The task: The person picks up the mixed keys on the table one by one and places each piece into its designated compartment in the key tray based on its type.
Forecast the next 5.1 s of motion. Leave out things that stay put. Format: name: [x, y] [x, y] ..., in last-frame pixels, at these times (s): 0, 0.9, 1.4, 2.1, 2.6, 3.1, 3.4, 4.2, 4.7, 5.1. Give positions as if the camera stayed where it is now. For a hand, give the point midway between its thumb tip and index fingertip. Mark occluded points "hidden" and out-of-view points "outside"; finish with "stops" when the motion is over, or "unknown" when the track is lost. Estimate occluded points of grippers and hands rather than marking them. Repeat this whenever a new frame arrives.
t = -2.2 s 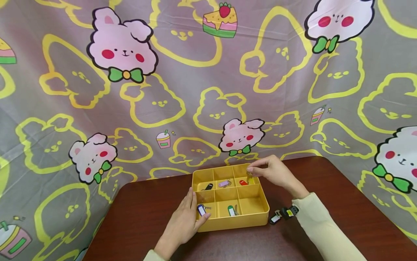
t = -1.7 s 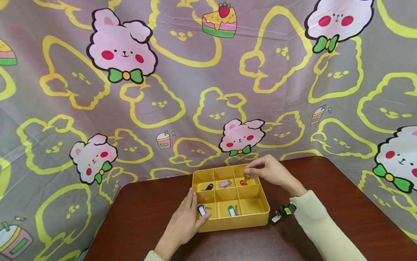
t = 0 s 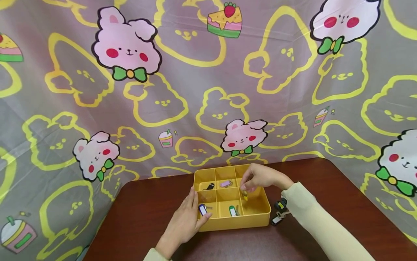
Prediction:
key with yellow tag: [245, 196] [247, 211] stops
right hand: [242, 190] [242, 190] [242, 190] [248, 190] [257, 190] [266, 193] [269, 197] [276, 208] [279, 212] [280, 216]

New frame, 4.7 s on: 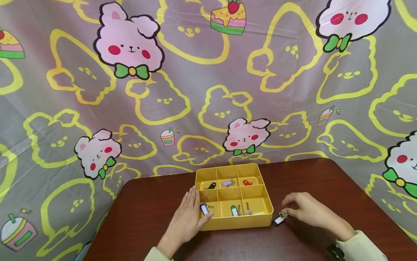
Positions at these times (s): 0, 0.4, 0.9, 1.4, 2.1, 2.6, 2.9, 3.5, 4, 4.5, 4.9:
key with black tag and white label: [281, 218] [280, 218] [279, 218] [280, 220] [280, 222] [280, 222] [279, 222] [279, 220] [279, 214] [276, 208] [277, 201]
right hand: [282, 212] [282, 216] [283, 219] [283, 221] [284, 223] [284, 223] [284, 223] [283, 218] [279, 211] [276, 205] [277, 197]

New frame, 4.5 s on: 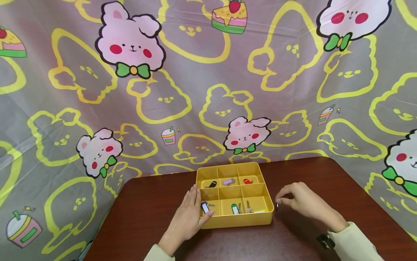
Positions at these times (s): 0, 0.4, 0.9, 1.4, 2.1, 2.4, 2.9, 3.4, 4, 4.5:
key with black tag and white label: [277, 205] [279, 198] [278, 193] [276, 188] [272, 181] [269, 180] [261, 177] [253, 175] [247, 172] [241, 170]
right hand: [277, 202] [277, 194] [278, 188] [276, 184] [271, 175] [269, 174] [261, 172] [253, 169] [247, 166] [240, 164]

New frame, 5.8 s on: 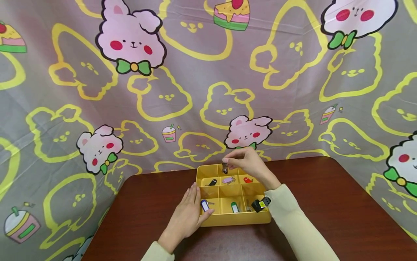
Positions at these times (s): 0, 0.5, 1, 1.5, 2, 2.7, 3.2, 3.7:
key with black tag and white label: [225, 167] [219, 167] [217, 167] [214, 168] [211, 169] [208, 171] [207, 174] [207, 175]
right hand: [224, 161] [218, 161] [215, 161] [211, 162] [209, 163] [206, 165] [204, 168] [205, 170]

